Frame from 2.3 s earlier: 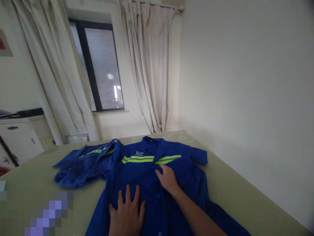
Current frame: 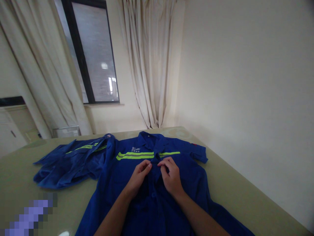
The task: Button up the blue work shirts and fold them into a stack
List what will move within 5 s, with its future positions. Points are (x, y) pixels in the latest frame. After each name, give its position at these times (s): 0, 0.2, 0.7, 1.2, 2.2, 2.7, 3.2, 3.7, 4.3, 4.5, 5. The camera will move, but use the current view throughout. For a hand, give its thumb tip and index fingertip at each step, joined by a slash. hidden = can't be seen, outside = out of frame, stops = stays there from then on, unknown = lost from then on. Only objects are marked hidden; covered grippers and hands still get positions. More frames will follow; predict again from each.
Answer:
left hand: (152, 164)/(152, 168) (153, 165)/(154, 165) (156, 168)/(155, 170) (154, 177)/(155, 176) (150, 177)/(153, 178) (148, 177)/(152, 178) (149, 175)/(153, 178) (150, 174)/(152, 176) (149, 173)/(151, 172) (152, 173)/(150, 173) (150, 175)/(151, 173)
right hand: (163, 165)/(158, 167) (163, 163)/(158, 164) (159, 166)/(157, 169) (159, 167)/(162, 173) (157, 175)/(154, 175) (156, 173)/(155, 176) (156, 173)/(154, 180) (154, 171)/(153, 175) (153, 174)/(153, 174) stops

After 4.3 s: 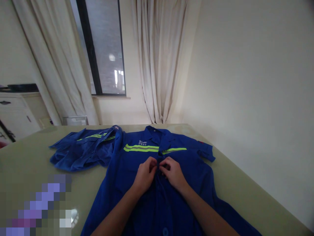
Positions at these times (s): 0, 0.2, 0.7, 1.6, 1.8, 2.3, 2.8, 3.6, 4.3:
left hand: (156, 165)/(158, 164) (159, 165)/(157, 166) (158, 167)/(158, 166) (157, 166)/(155, 164) (157, 168)/(160, 167) (143, 163)/(141, 154) (145, 170)/(146, 164) (154, 153)/(152, 159) (153, 159)/(156, 158)
right hand: (160, 167)/(159, 167) (161, 167)/(159, 167) (160, 167)/(159, 165) (159, 167)/(159, 166) (160, 166)/(159, 167) (170, 172)/(167, 162) (160, 157)/(158, 153) (165, 151)/(165, 154) (160, 160)/(161, 150)

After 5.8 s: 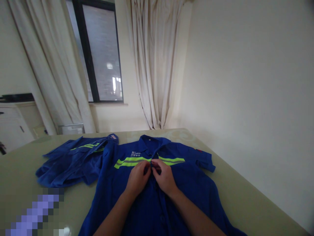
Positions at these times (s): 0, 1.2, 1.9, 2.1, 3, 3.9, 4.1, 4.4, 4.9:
left hand: (149, 168)/(151, 168) (151, 167)/(151, 168) (151, 170)/(156, 167) (149, 166)/(150, 169) (148, 178)/(154, 164) (146, 163)/(148, 159) stops
right hand: (154, 169)/(149, 161) (154, 170)/(151, 163) (154, 164)/(159, 163) (161, 161)/(160, 159) (158, 157)/(158, 157) (157, 137)/(161, 137) (159, 136)/(160, 137) (157, 140)/(161, 139) (159, 138)/(162, 141)

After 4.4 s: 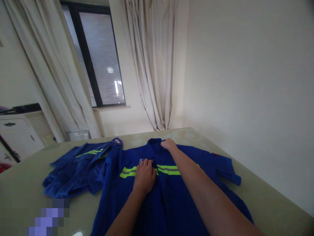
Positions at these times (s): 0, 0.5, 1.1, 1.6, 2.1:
left hand: (152, 168)/(153, 164) (152, 168)/(153, 165) (151, 168)/(153, 166) (151, 168)/(153, 166) (158, 168)/(158, 175)
right hand: (162, 142)/(166, 140) (163, 140)/(167, 143) (166, 139)/(168, 140) (170, 146)/(169, 143) (164, 145)/(168, 144)

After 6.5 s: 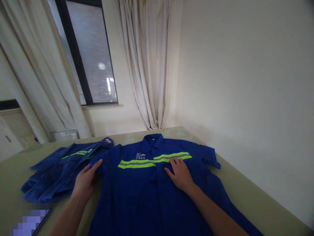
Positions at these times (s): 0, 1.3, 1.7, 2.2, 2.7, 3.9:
right hand: (166, 168)/(168, 164) (200, 151)/(207, 151) (203, 154)/(207, 152) (166, 175)/(158, 170) (178, 155)/(183, 151) (169, 147)/(172, 141)

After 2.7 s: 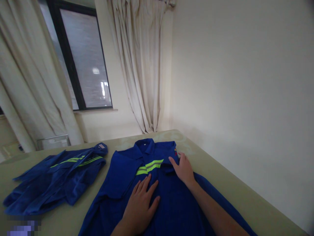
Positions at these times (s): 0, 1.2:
left hand: (159, 197)/(159, 181) (158, 193)/(153, 174)
right hand: (172, 157)/(177, 153) (163, 150)/(166, 144)

